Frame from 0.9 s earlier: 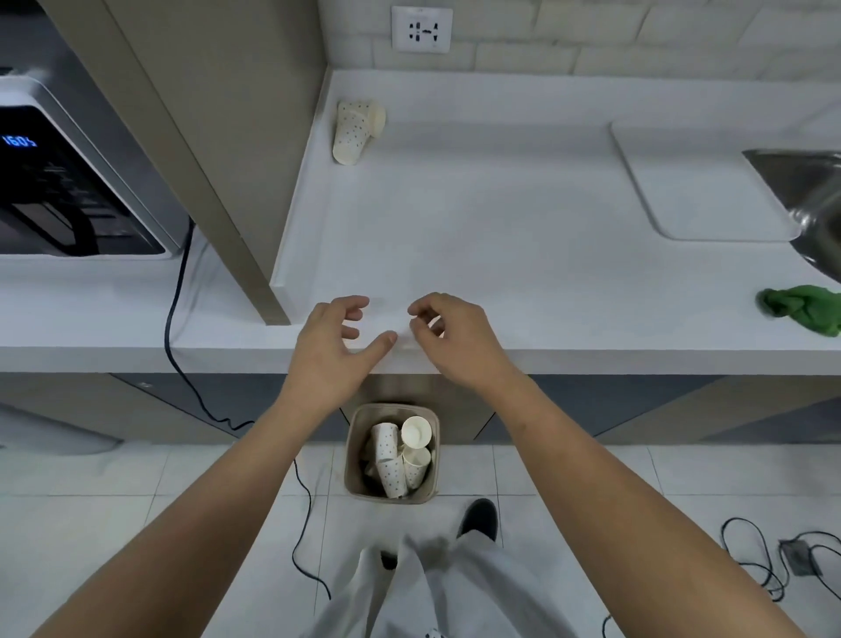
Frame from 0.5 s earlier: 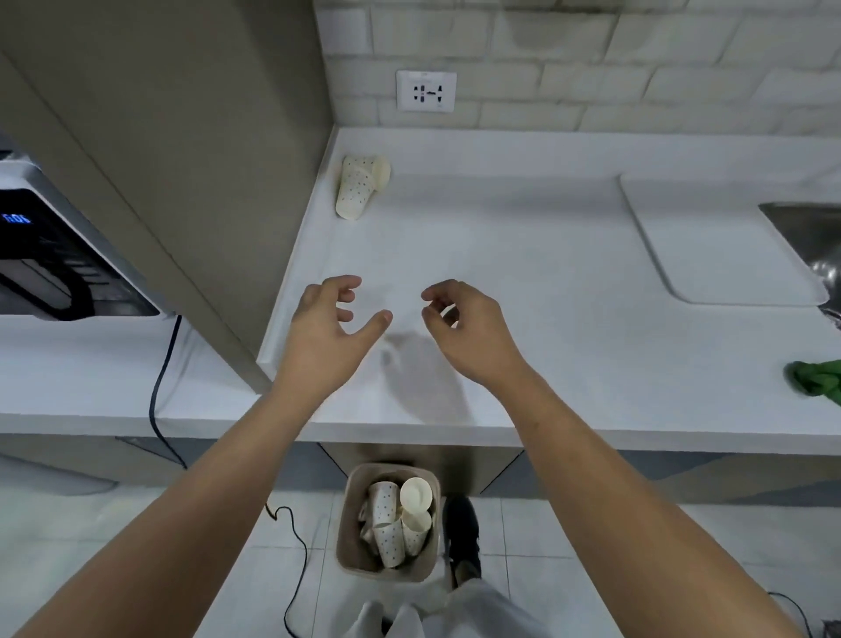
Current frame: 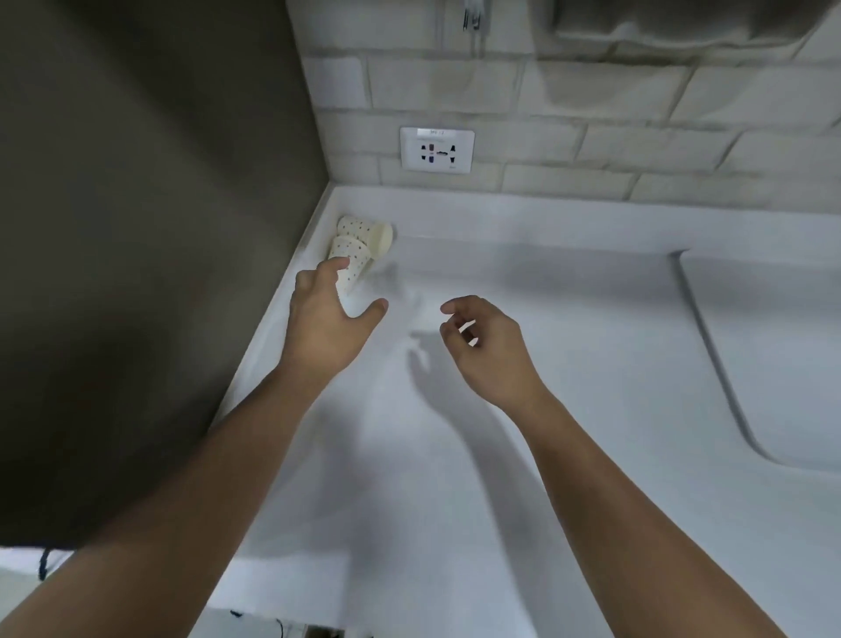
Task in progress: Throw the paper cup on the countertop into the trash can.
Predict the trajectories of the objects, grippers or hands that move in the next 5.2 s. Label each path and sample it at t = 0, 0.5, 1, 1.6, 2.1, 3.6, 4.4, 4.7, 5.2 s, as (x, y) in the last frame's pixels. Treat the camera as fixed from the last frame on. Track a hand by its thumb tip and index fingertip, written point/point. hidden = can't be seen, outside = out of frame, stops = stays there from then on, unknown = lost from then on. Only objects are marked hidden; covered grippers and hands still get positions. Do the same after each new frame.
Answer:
dotted white paper cup: (347, 260) (347, 260) (351, 256) (364, 265) (343, 270) (333, 275) (365, 291) (363, 321) (287, 494)
dotted white paper cup: (367, 235) (367, 235) (367, 235) (367, 235) (367, 235) (402, 244) (444, 278) (445, 319) (406, 524)
left hand: (383, 300)/(346, 259) (379, 282)/(346, 235) (378, 282)/(359, 236) (387, 272)/(358, 243) (375, 255)/(331, 232) (360, 245)/(325, 240) (383, 264)/(349, 249) (381, 293)/(344, 275) (302, 486)/(268, 424)
right hand: (449, 325)/(443, 312) (474, 293)/(468, 280) (484, 299)/(476, 285) (475, 299)/(468, 287) (413, 286)/(427, 246) (387, 247)/(424, 201) (420, 249)/(440, 239) (418, 288)/(441, 273) (373, 478)/(418, 439)

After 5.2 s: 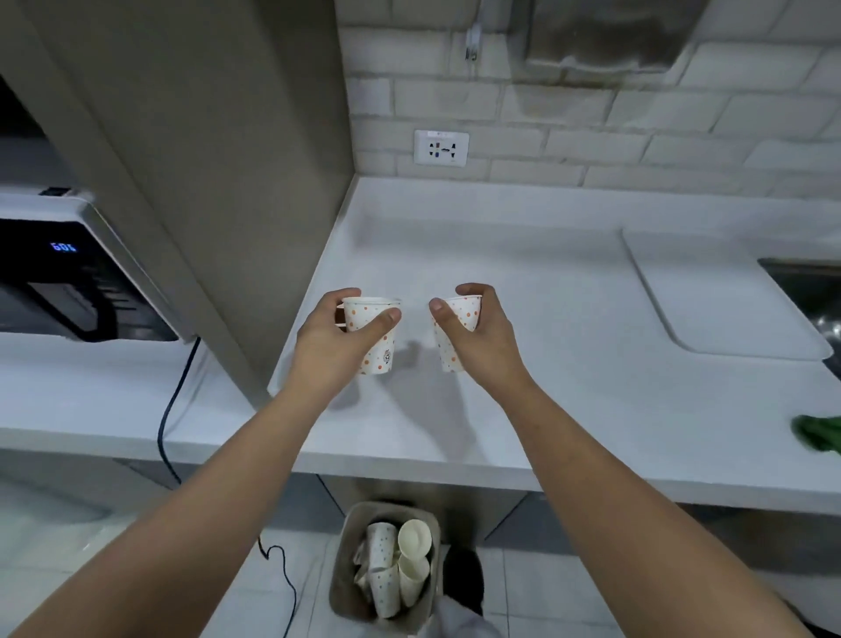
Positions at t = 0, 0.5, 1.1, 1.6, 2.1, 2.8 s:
dotted white paper cup: (372, 333) (332, 424) (345, 537) (355, 547) (367, 552) (374, 558)
dotted white paper cup: (456, 330) (424, 417) (412, 543) (405, 559) (402, 569) (393, 589)
left hand: (393, 307)/(359, 287) (352, 397)/(311, 359) (364, 536)/(348, 501) (370, 562)/(351, 518) (379, 571)/(359, 530) (373, 558)/(360, 517)
right hand: (437, 298)/(458, 291) (401, 385)/(431, 352) (399, 538)/(416, 485) (397, 570)/(407, 521) (396, 579)/(407, 534) (394, 562)/(399, 531)

